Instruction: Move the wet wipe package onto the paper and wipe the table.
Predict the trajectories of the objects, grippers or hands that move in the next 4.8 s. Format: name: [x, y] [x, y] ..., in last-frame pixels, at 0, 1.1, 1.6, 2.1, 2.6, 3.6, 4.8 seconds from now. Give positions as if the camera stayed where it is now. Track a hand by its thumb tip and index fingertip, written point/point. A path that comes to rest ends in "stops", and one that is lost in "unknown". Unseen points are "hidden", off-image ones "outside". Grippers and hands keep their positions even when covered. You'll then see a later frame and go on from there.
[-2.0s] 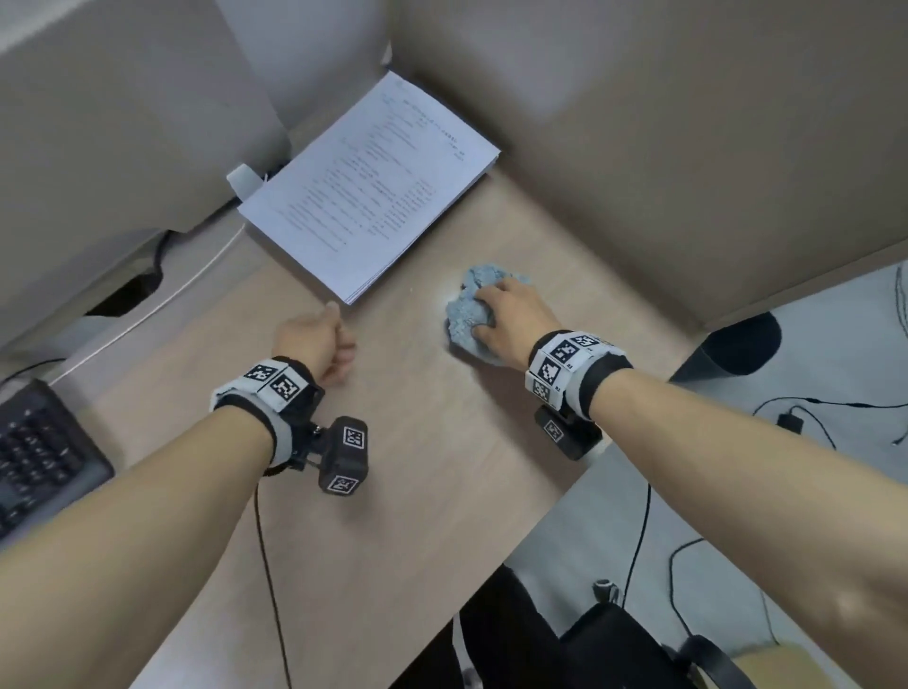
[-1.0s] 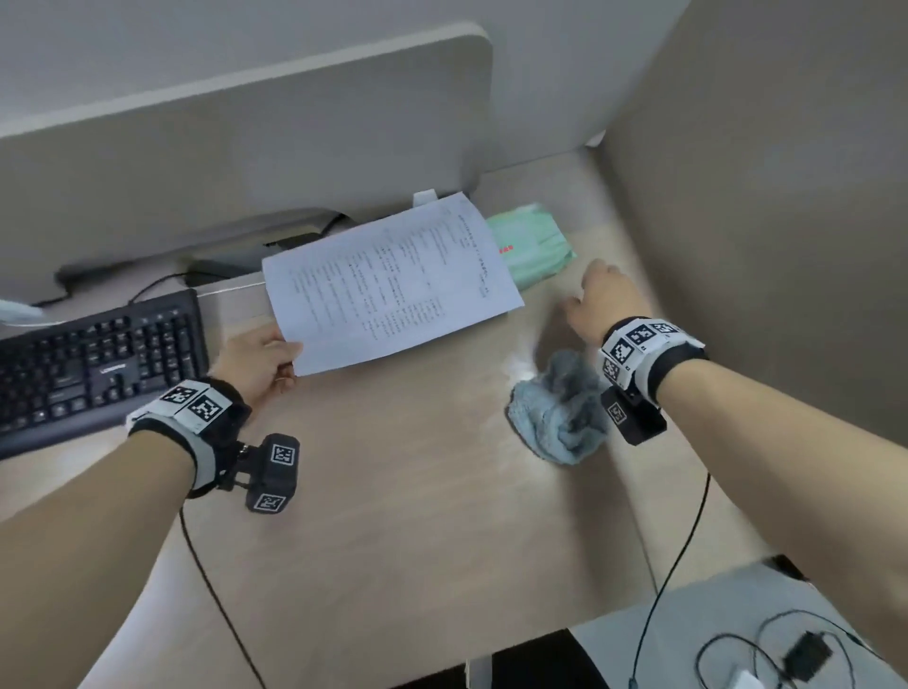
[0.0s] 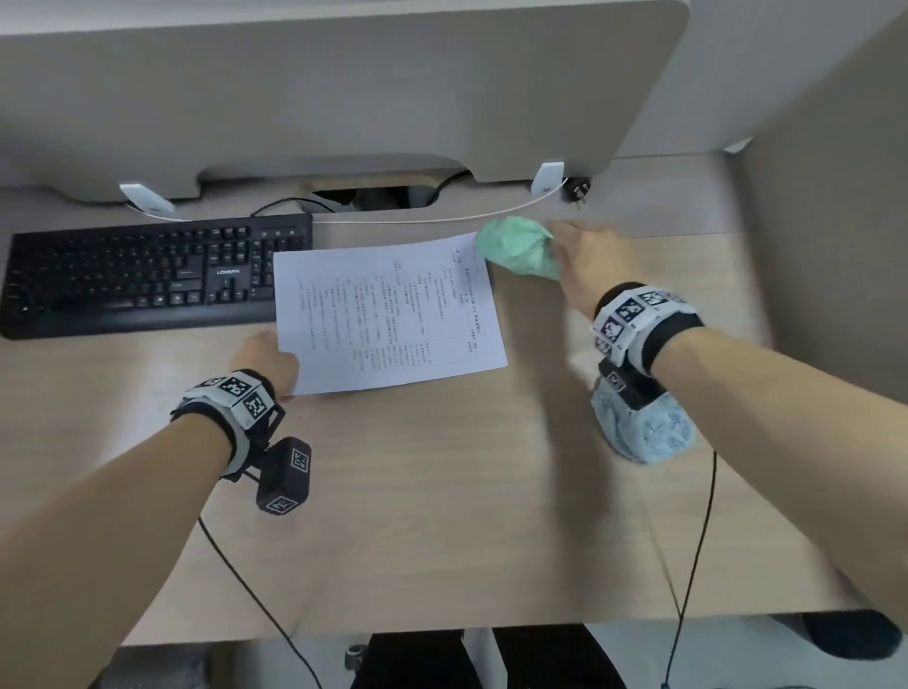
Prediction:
light blue cloth: [643, 420] [625, 399] [608, 323] [560, 299] [542, 261] [720, 199] [656, 355]
printed white paper sheets: [389, 314] [376, 296] stops
green wet wipe package: [522, 247] [467, 315] [473, 318] [470, 324] [466, 329] [465, 338] [465, 338]
left hand: [280, 363]/[290, 361] [456, 298]/[435, 271] [488, 304]/[453, 277] [491, 287]/[453, 286] [497, 281]/[469, 261] [533, 272]/[512, 266] [525, 275]/[508, 270]
right hand: [557, 243]/[550, 239] [617, 404]/[639, 374] [616, 374]/[604, 315] [574, 347]/[556, 297] [562, 309]/[526, 262] [692, 243]/[715, 202] [637, 395]/[643, 351]

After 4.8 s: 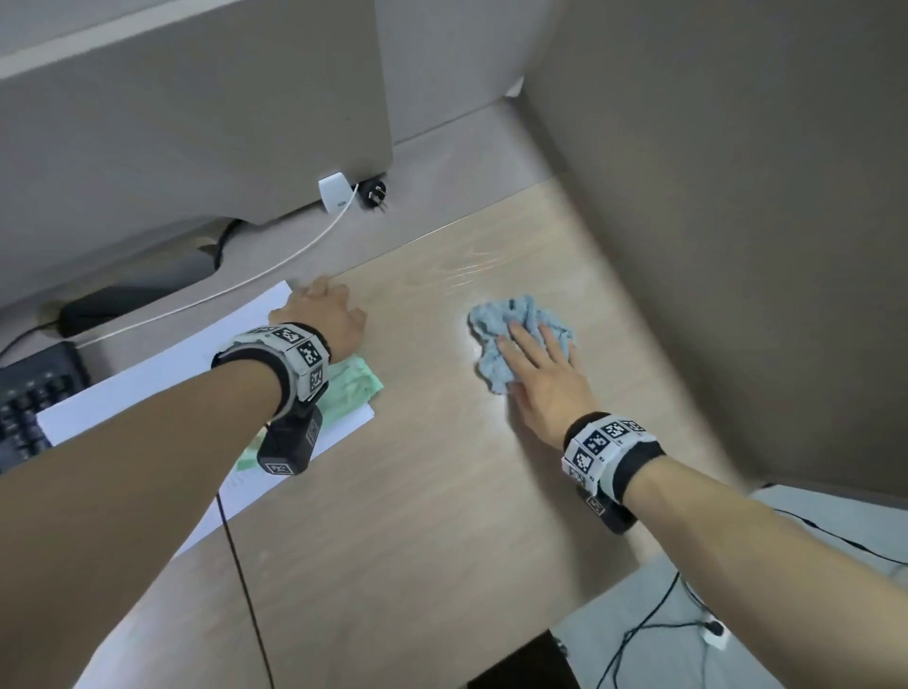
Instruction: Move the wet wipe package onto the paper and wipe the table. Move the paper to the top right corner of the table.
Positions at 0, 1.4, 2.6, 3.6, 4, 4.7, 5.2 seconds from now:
light blue cloth: [516, 338] [425, 233] [438, 344] [438, 344] [438, 344] [414, 347] [446, 396]
printed white paper sheets: [191, 391] [191, 391] [191, 391] [191, 391] [191, 391] [227, 413] [279, 337]
green wet wipe package: [333, 395] [333, 395] [305, 380] [478, 140] stops
left hand: [355, 309]/[340, 306] [285, 302]/[284, 290] [241, 407]/[231, 420] [448, 193]/[446, 157] [277, 287]/[285, 292] [115, 497]/[125, 508] [192, 420]/[198, 382]
right hand: [515, 384]/[505, 336] [428, 282]/[415, 238] [367, 352]/[354, 355] [537, 134]/[529, 117] [431, 225]/[439, 228] [401, 378]/[416, 326] [423, 430]/[437, 375]

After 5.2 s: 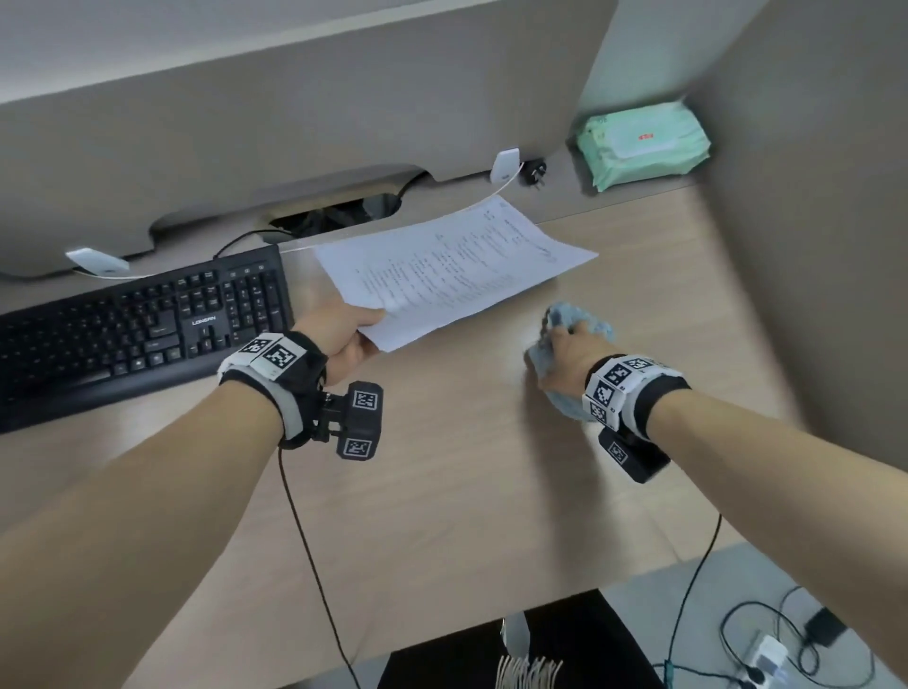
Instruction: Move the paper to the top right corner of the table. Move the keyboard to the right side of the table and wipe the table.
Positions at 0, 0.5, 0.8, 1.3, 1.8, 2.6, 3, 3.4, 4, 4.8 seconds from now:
light blue cloth: [566, 355] [587, 400] [587, 400] [566, 390] [543, 379] [583, 372] [583, 372] [583, 372] [491, 351] [462, 240]
printed white paper sheets: [447, 271] [618, 253] [644, 278] [661, 303] [660, 290] [655, 286] [650, 286] [668, 279] [688, 276] [688, 276]
left hand: [381, 316]/[383, 291] [580, 309]/[579, 287] [627, 336]/[625, 322] [537, 380]/[539, 364] [541, 324]/[543, 319] [627, 294]/[626, 291] [632, 279]/[607, 267] [533, 273]/[527, 261] [366, 337]/[374, 310] [351, 350]/[378, 306]
right hand: [543, 379]/[560, 337] [631, 368]/[616, 360] [701, 333]/[685, 332] [769, 318]/[763, 317] [777, 295]/[779, 285] [761, 282]/[767, 262] [747, 285]/[756, 269] [670, 279]/[681, 257] [498, 376]/[478, 336] [470, 275]/[467, 237]

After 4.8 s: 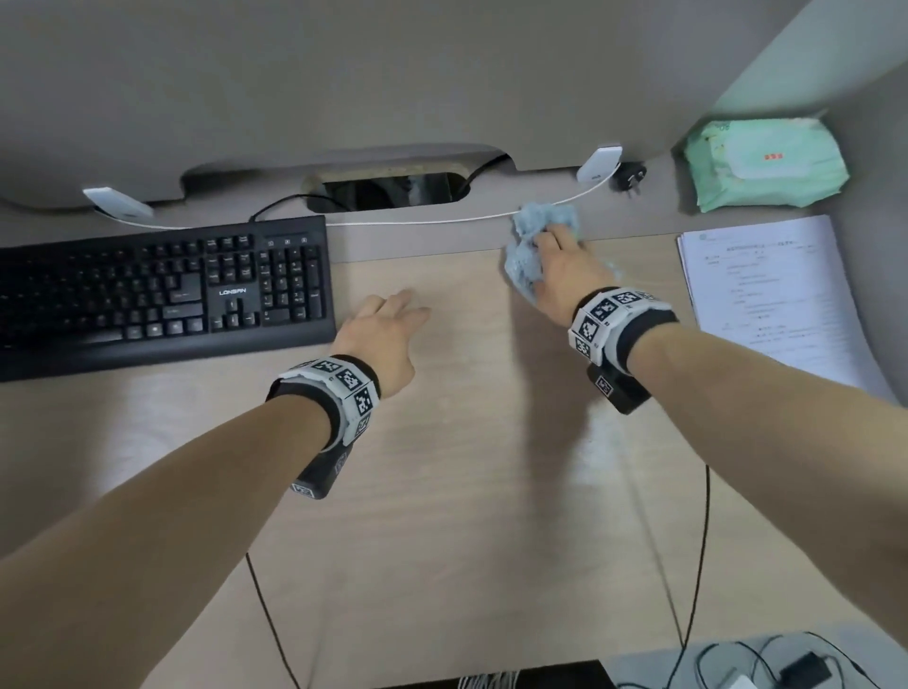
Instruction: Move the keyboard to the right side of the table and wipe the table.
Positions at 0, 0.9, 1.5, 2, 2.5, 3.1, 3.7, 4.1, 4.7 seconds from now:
light blue cloth: [539, 249] [303, 461] [183, 451] [215, 444] [215, 444] [215, 444] [215, 444] [215, 444] [185, 449]
black keyboard: [159, 297] [159, 297] [159, 297] [227, 279] [274, 293] [510, 266] [564, 281] [614, 273] [627, 258]
left hand: [391, 353]/[427, 306] [146, 414]/[169, 395] [78, 424]/[103, 416] outside outside/[4, 353] [372, 274]/[354, 296] [464, 290]/[450, 308] [319, 315]/[316, 324] [77, 455]/[78, 423]
right hand: [536, 286]/[538, 241] [313, 483]/[311, 434] [159, 474]/[185, 426] [272, 274]/[333, 265] [324, 273]/[360, 301] [693, 246]/[695, 275] [735, 268]/[759, 276] [527, 278]/[550, 258] [172, 509]/[181, 430]

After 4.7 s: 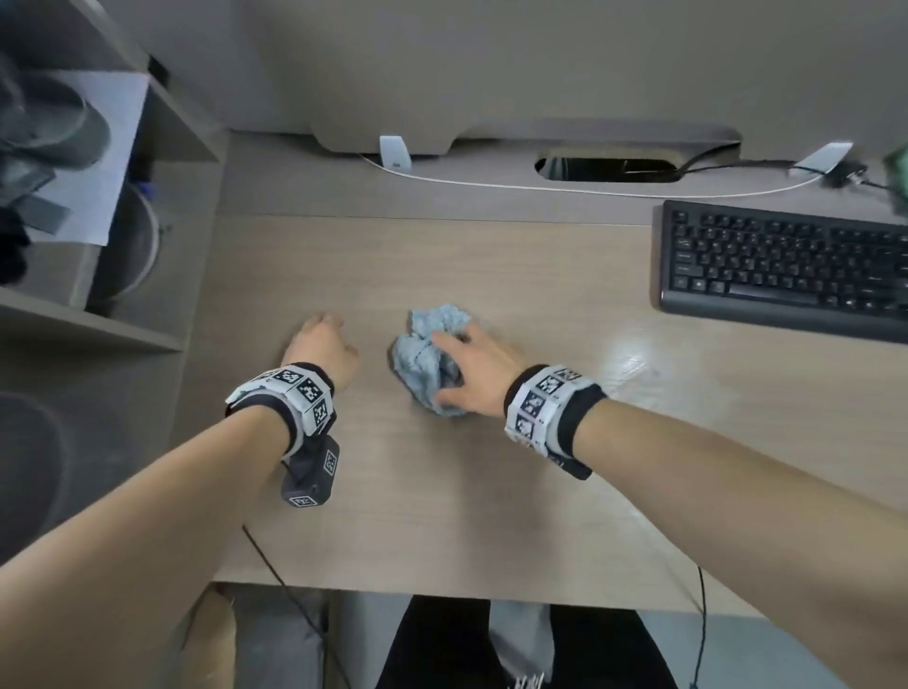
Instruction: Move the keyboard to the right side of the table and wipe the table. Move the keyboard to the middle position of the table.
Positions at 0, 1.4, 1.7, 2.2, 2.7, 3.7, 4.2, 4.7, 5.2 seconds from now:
light blue cloth: [430, 358] [590, 212] [501, 194] [372, 195] [272, 194] [525, 226] [359, 220] [287, 367] [515, 360]
left hand: [346, 347]/[339, 325] [358, 299]/[359, 292] [280, 291]/[269, 284] [242, 304]/[220, 280] [210, 322]/[202, 315] [242, 324]/[231, 295] [189, 391]/[186, 372] [180, 402]/[182, 388] [434, 300]/[441, 292]
right hand: [433, 400]/[435, 339] [583, 250]/[583, 222] [476, 236]/[472, 230] [359, 236]/[352, 187] [279, 228]/[267, 197] [501, 240]/[519, 211] [347, 261]/[348, 227] [305, 389]/[272, 363] [519, 372]/[515, 330]

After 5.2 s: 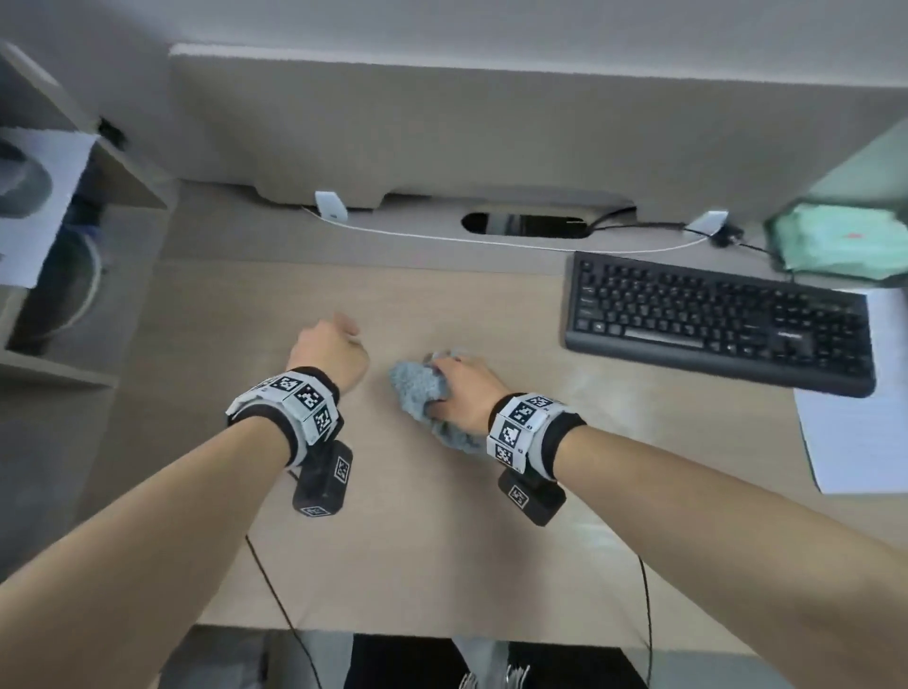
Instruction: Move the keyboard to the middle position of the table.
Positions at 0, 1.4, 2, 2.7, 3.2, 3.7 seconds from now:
light blue cloth: [433, 398] [500, 422] [500, 422] [500, 422] [500, 422] [467, 432]
black keyboard: [718, 321] [687, 312] [420, 285] [341, 274] [331, 272] [342, 287]
left hand: [349, 342]/[360, 334] [573, 270]/[532, 290] [306, 257]/[273, 285] [239, 247]/[226, 266] [250, 267]/[227, 275] [266, 410]/[238, 402]
right hand: [427, 410]/[430, 370] [816, 305]/[843, 338] [548, 251]/[587, 274] [459, 254]/[498, 276] [454, 303]/[499, 301] [455, 426]/[456, 398]

